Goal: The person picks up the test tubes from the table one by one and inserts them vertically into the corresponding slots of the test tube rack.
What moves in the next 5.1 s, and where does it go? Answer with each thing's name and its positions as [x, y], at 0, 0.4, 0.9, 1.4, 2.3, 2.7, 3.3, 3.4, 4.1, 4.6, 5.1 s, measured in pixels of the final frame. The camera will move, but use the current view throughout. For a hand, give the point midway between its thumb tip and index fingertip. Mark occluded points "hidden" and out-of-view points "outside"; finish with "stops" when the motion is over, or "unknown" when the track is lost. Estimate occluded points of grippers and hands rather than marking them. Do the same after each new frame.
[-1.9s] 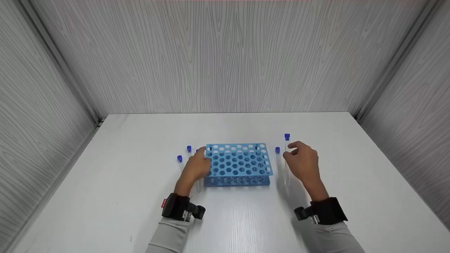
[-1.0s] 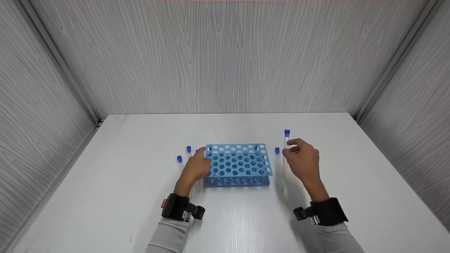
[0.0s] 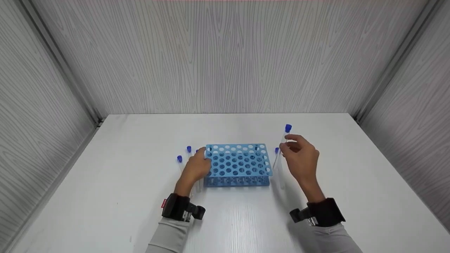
clear test tube with blue cap: [280, 150] [279, 148] [278, 147] [275, 148] [270, 153] stops
right hand: [280, 137] [280, 135] [279, 134] [276, 136] [269, 143] [268, 146] [267, 147] [266, 147] [266, 148] [267, 150] [270, 150]

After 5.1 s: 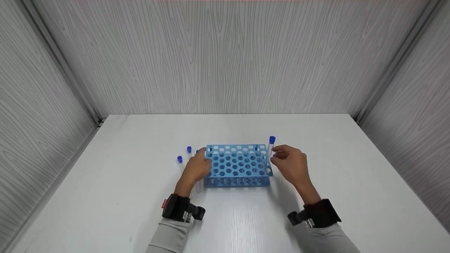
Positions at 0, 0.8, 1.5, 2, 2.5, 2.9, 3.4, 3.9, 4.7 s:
right hand: [270, 150] [274, 149] [275, 154] [276, 158] [276, 162] [278, 164] stops

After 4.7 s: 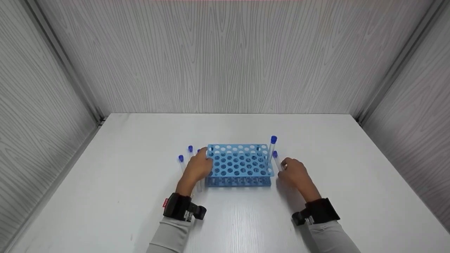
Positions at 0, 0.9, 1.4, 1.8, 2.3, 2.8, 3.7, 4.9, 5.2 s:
clear test tube with blue cap: [281, 170] [282, 171] [282, 171] [281, 171] [281, 171] [281, 168] [280, 165] [277, 161] [277, 159]
right hand: [279, 166] [279, 167] [278, 166] [278, 166] [278, 166] [277, 164] [276, 161] [273, 155] [273, 155]

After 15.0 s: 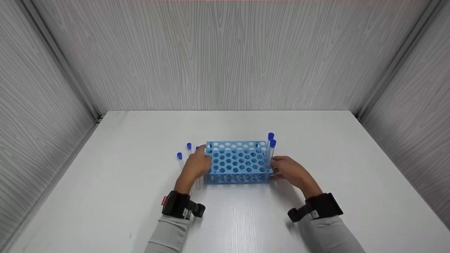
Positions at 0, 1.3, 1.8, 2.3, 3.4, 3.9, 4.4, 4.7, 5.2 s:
left hand: [204, 146] [204, 146] [204, 146] [204, 147] [196, 140] [187, 142] [181, 152] [178, 157] [178, 161]

